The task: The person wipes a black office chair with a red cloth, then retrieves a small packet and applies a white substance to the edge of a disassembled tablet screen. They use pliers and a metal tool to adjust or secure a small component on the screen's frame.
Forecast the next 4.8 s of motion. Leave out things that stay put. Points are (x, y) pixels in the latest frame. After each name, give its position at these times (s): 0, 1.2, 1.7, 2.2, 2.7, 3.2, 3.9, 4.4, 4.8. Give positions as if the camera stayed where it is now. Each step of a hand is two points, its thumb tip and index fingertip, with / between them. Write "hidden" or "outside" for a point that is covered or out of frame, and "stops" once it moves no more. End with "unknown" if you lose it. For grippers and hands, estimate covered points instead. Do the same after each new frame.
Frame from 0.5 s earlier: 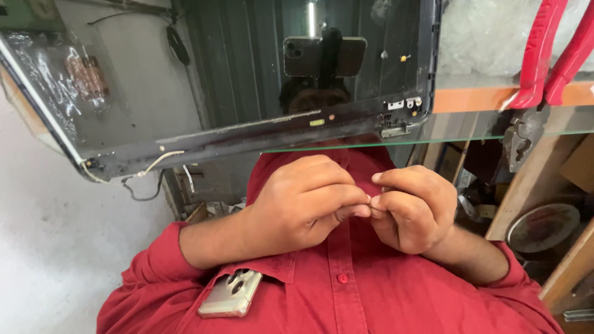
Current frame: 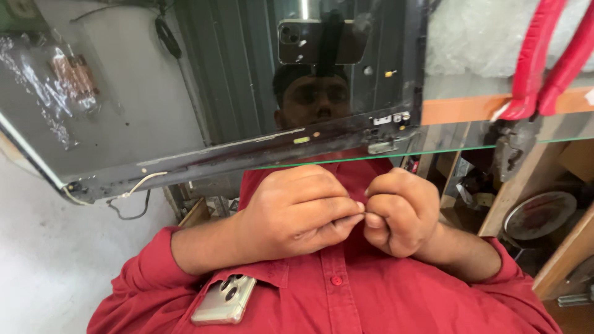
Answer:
small thin metal pin: (364, 212) (367, 214) (361, 183) (367, 144) (362, 154) (367, 157) (368, 139) stops
long flat metal tool: hidden hidden hidden hidden (512, 227) (468, 209) (519, 172) (488, 164) (475, 168)
left hand: (357, 219)/(356, 207) (354, 212)/(357, 212) (346, 186)/(343, 185) (346, 152)/(354, 143) (345, 150)/(342, 149) (340, 152)/(344, 149) (350, 141)/(351, 136) (349, 160)/(351, 137) (351, 164)/(350, 141)

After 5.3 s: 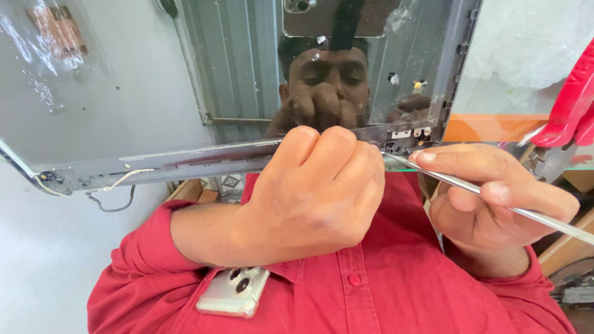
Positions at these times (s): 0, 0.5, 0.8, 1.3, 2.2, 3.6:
long flat metal tool: (492, 197) (494, 207) (495, 197) (498, 170) (505, 154) (496, 243)
left hand: (359, 182)/(362, 161) (360, 181)/(362, 157) (359, 182)/(362, 155) (369, 171)/(377, 154) (355, 172)/(365, 146) (383, 242)/(405, 244)
right hand: (455, 188)/(495, 178) (449, 196)/(494, 184) (450, 182)/(496, 174) (457, 157)/(502, 151) (448, 146)/(485, 138) (401, 209)/(469, 230)

